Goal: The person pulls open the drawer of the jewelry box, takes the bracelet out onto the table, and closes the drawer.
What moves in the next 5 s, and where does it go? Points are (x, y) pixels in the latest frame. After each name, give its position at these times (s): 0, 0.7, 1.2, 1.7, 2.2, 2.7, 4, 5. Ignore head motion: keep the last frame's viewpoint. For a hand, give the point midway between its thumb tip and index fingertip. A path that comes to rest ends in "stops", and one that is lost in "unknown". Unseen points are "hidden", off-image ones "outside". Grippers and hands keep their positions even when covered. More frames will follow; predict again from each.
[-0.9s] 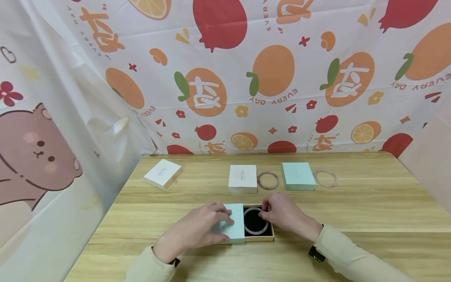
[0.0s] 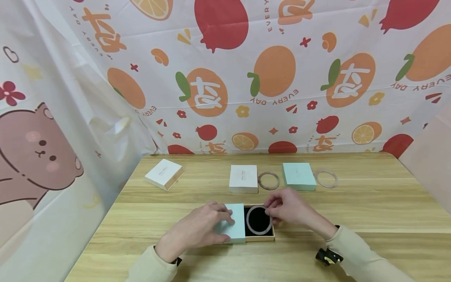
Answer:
translucent pinkish bangle bracelet: (259, 220) (257, 207) (252, 196) (243, 191) (235, 185) (228, 181) (215, 183) (220, 182)
right hand: (254, 212) (255, 200) (248, 190) (240, 185) (227, 176) (216, 174) (207, 185) (211, 189)

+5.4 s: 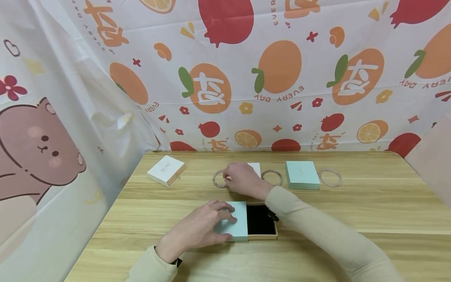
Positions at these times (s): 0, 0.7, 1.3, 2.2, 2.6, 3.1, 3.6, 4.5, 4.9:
right hand: (216, 182) (252, 199) (263, 217) (259, 219) (257, 219) (256, 219) (252, 219) (246, 218) (244, 218)

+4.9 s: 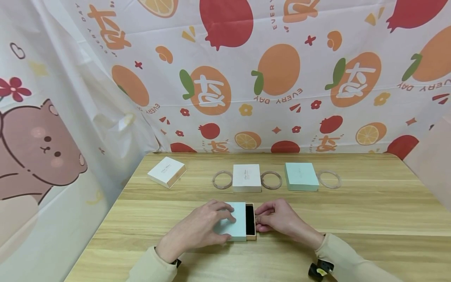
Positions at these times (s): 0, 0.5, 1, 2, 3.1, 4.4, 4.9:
mint green jewelry box: (235, 222) (234, 221) (232, 221) (231, 221) (196, 186) (199, 177) (197, 177)
white jewelry box: (166, 172) (166, 172) (166, 172) (166, 172) (166, 172) (166, 172) (157, 178)
left hand: (220, 231) (220, 231) (220, 231) (221, 230) (183, 193) (183, 178) (149, 189)
right hand: (244, 219) (240, 218) (236, 218) (234, 217) (248, 211) (251, 209) (252, 209)

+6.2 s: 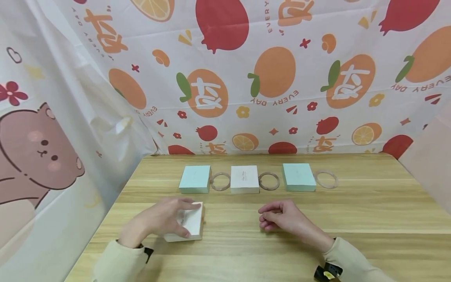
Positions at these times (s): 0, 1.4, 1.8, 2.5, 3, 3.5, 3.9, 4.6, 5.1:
white jewelry box: (187, 222) (210, 223) (210, 224) (211, 224) stops
left hand: (183, 224) (205, 223) stops
right hand: (249, 215) (226, 223) (213, 225) (213, 223) (213, 222) (216, 222) (218, 222) (223, 222) (224, 222)

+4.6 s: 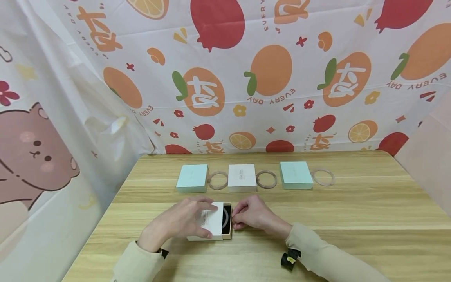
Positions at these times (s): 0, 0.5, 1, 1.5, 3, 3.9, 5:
translucent grayish bangle bracelet: (225, 218) (225, 218) (225, 218) (225, 218) (227, 219) (232, 219) (261, 213)
right hand: (220, 221) (222, 221) (224, 221) (225, 221) (222, 217) (232, 214) (259, 207)

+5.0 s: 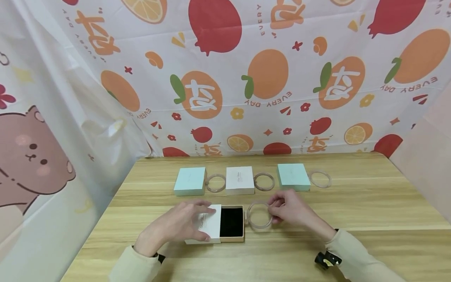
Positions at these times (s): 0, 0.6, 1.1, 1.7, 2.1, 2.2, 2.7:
translucent grayish bangle bracelet: (259, 215) (264, 221) (267, 218) hidden hidden hidden (268, 217)
right hand: (257, 209) (260, 215) (263, 213) (231, 222) (227, 224) (226, 224) unknown

